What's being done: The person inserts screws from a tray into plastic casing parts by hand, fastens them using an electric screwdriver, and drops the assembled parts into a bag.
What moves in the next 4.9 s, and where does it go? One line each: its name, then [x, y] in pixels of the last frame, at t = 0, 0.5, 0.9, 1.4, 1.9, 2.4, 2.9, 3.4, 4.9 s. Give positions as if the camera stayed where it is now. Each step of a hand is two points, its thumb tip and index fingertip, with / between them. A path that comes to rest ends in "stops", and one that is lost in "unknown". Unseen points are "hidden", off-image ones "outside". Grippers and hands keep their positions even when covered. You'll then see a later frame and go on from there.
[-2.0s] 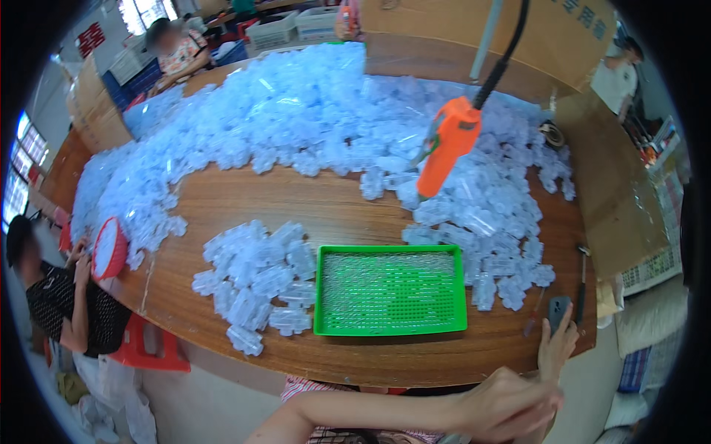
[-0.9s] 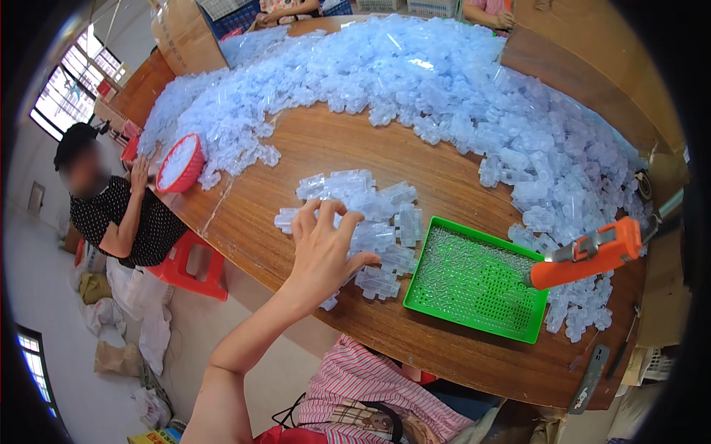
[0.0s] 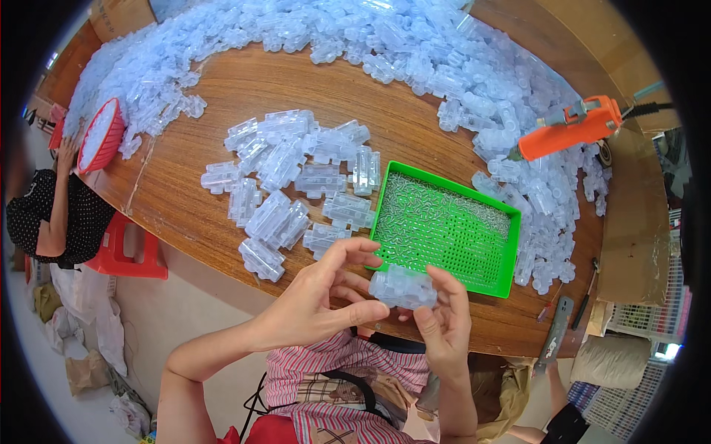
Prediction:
clear plastic casing: [402, 289] [410, 299] [412, 303] [395, 305] [388, 289] [390, 294] [386, 288] stops
clear plastic casing: [324, 239] [324, 239] [324, 239] [324, 239] [324, 239] [324, 239] [327, 246] [339, 287] [431, 297]
left hand: [382, 309]/[375, 247] [383, 309]/[391, 271] [390, 320]/[395, 283] [312, 266]/[314, 240] [313, 265]/[317, 227] [355, 319]/[365, 283] [348, 294]/[350, 255] [327, 305]/[342, 263] [368, 308]/[379, 278]
right hand: [417, 309]/[430, 266] [422, 318]/[434, 289] [418, 320]/[424, 287] [400, 312]/[418, 297] [390, 300]/[413, 287] [391, 311]/[413, 294] [387, 304]/[411, 287] [400, 329]/[417, 304] [423, 303]/[450, 294]

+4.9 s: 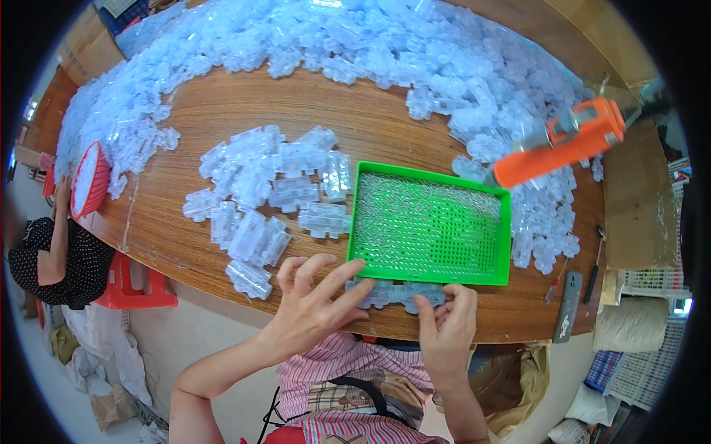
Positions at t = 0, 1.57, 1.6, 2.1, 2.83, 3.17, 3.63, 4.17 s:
clear plastic casing: [324, 219] [461, 300] [461, 300] [454, 296] stops
clear plastic casing: [300, 157] [329, 179] [342, 200] [481, 310] [489, 298] [497, 296] stops
left hand: [359, 314]/[365, 283] [311, 196]/[308, 161] [322, 207]/[314, 170] [436, 331]/[461, 287] [408, 317]/[434, 284] [357, 246]/[358, 218] [306, 213]/[312, 199] [312, 215]/[318, 201]
right hand: [417, 301]/[444, 289] [471, 303]/[479, 293] [471, 303]/[480, 293] [500, 315]/[504, 295] [498, 300]/[508, 288] [469, 277]/[484, 247] [375, 237]/[400, 187] [386, 228]/[387, 213]

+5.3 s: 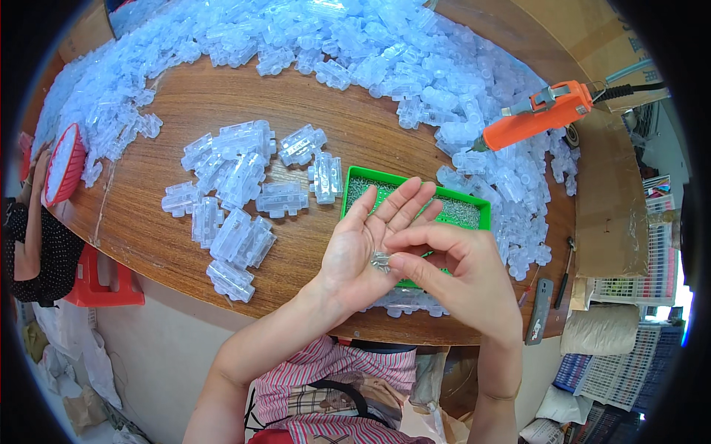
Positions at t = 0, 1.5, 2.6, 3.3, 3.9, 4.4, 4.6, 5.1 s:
handful of small silver screws: [380, 261] [418, 362] [433, 350] [434, 351] [418, 354] [420, 351] [423, 353] [426, 353]
left hand: [371, 187]/[418, 181] [431, 317]/[437, 329] [449, 304]/[473, 316] [452, 308]/[473, 316] [438, 317]/[455, 318] [439, 315]/[455, 314] [440, 314]/[462, 316] [440, 312]/[462, 311]
right hand: [403, 259]/[397, 245] [489, 307]/[489, 301] [476, 338]/[483, 328] [465, 340]/[472, 333] [470, 314]/[473, 311] [473, 313]/[481, 310] [471, 332]/[478, 326] [448, 346]/[457, 337]

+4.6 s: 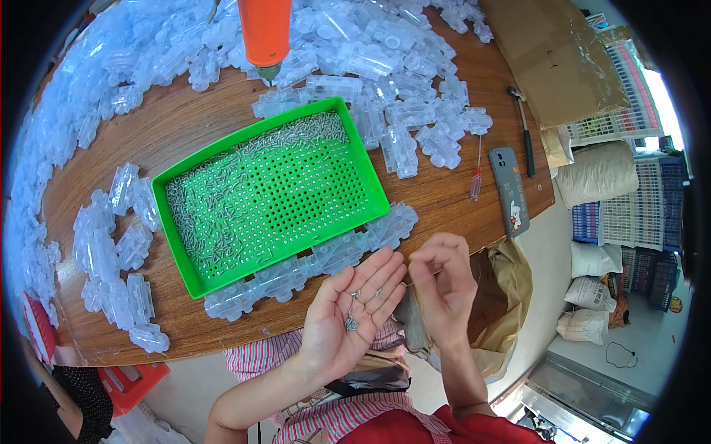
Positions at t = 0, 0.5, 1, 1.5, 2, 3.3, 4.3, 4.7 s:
handful of small silver screws: [351, 323] [351, 324] [340, 330] [329, 336] [337, 330] [322, 338] [318, 344] [302, 352]
right hand: [409, 267]/[412, 257] [385, 299]/[385, 287] [388, 249]/[392, 241] [387, 249]/[388, 238] [377, 305]/[377, 294] [385, 257]/[382, 244] [378, 282]/[381, 272] [363, 266]/[362, 258]

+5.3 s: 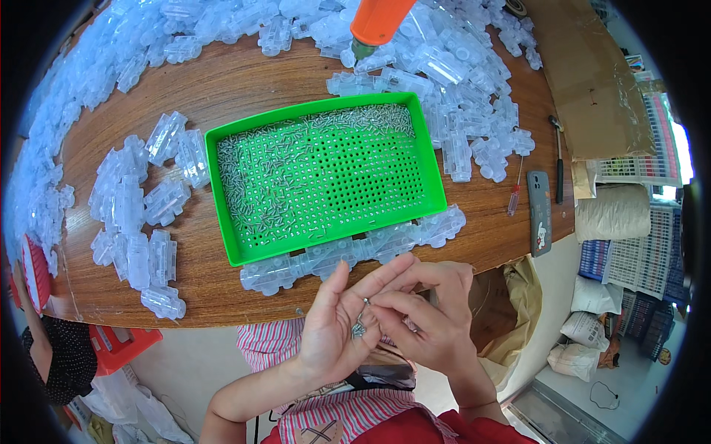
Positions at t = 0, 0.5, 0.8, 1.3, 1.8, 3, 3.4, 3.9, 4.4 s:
handful of small silver screws: [358, 330] [365, 334] [364, 332] [362, 334] hidden [342, 340] [337, 340] [331, 340] [342, 333]
left hand: [341, 261]/[404, 262] [351, 272]/[406, 270] stops
right hand: [384, 309]/[385, 299] [382, 311]/[385, 298] [390, 310]/[387, 301] [392, 304]/[396, 294] [382, 259]/[383, 249] [375, 303]/[376, 292] [373, 258]/[374, 250] [387, 258]/[387, 248] [363, 324]/[355, 312]

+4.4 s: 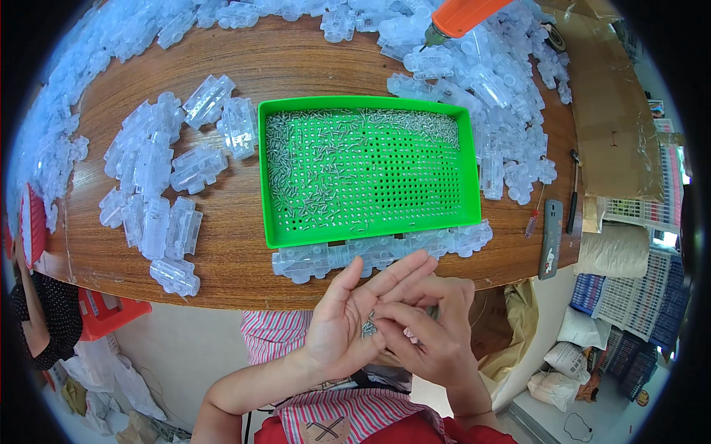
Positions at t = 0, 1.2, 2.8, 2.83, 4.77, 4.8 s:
handful of small silver screws: [368, 329] [321, 340] [338, 345] [336, 345] [310, 338] [313, 339]
left hand: [354, 256]/[420, 258] [319, 281]/[369, 276] [329, 282]/[384, 276] [328, 281]/[384, 276] [287, 271]/[358, 270] [289, 267]/[364, 267]
right hand: [387, 322]/[386, 310] [388, 280]/[390, 268] [358, 331]/[360, 318] [357, 332]/[362, 319] [381, 294]/[369, 280] [376, 310]/[366, 293]

